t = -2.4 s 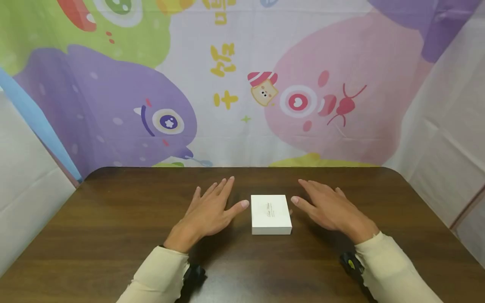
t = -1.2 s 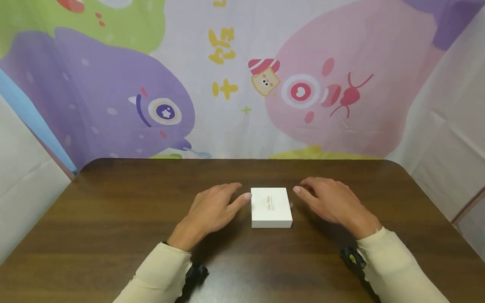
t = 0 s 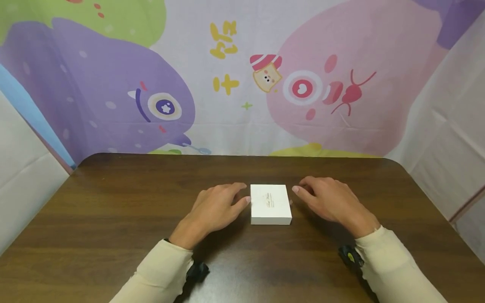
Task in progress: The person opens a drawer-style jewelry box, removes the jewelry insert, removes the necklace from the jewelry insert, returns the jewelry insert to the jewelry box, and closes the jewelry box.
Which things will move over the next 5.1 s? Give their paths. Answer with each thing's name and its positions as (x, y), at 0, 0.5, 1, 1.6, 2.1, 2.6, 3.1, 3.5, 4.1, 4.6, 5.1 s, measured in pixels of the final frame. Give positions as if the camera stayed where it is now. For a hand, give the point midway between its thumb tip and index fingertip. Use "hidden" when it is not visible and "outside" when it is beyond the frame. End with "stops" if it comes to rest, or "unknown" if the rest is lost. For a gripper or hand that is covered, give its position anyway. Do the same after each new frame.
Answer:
left hand: (246, 190) (248, 192) (248, 197) (251, 199) (253, 199) stops
right hand: (291, 187) (291, 187) (291, 189) (291, 190) (292, 191) (289, 194) (288, 195) (287, 195) (285, 195) (285, 197) (285, 201)

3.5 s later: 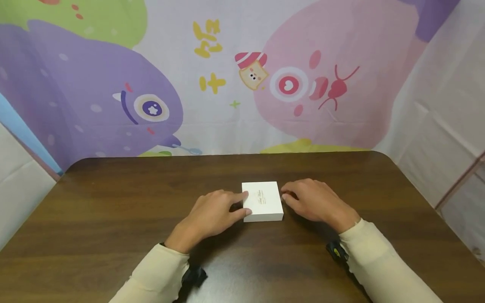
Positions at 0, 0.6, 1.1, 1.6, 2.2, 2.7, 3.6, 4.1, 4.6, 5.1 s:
right hand: (278, 192) (276, 192) (276, 194) (276, 198) (279, 199) (280, 199) (285, 199) (287, 198) (289, 198) (291, 198)

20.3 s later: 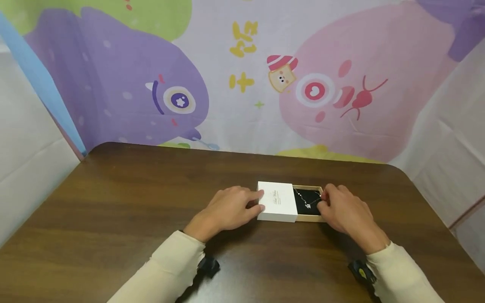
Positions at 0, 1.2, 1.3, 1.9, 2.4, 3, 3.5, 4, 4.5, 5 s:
black jewelry insert with necklace: (308, 202) (308, 202) (308, 202) (308, 202) (308, 202) (308, 204) (308, 203) (308, 201) (309, 198) (317, 190)
right hand: (317, 200) (313, 199) (313, 200) (311, 200) (310, 204) (312, 204) (317, 204) (319, 200) (321, 193) (329, 184)

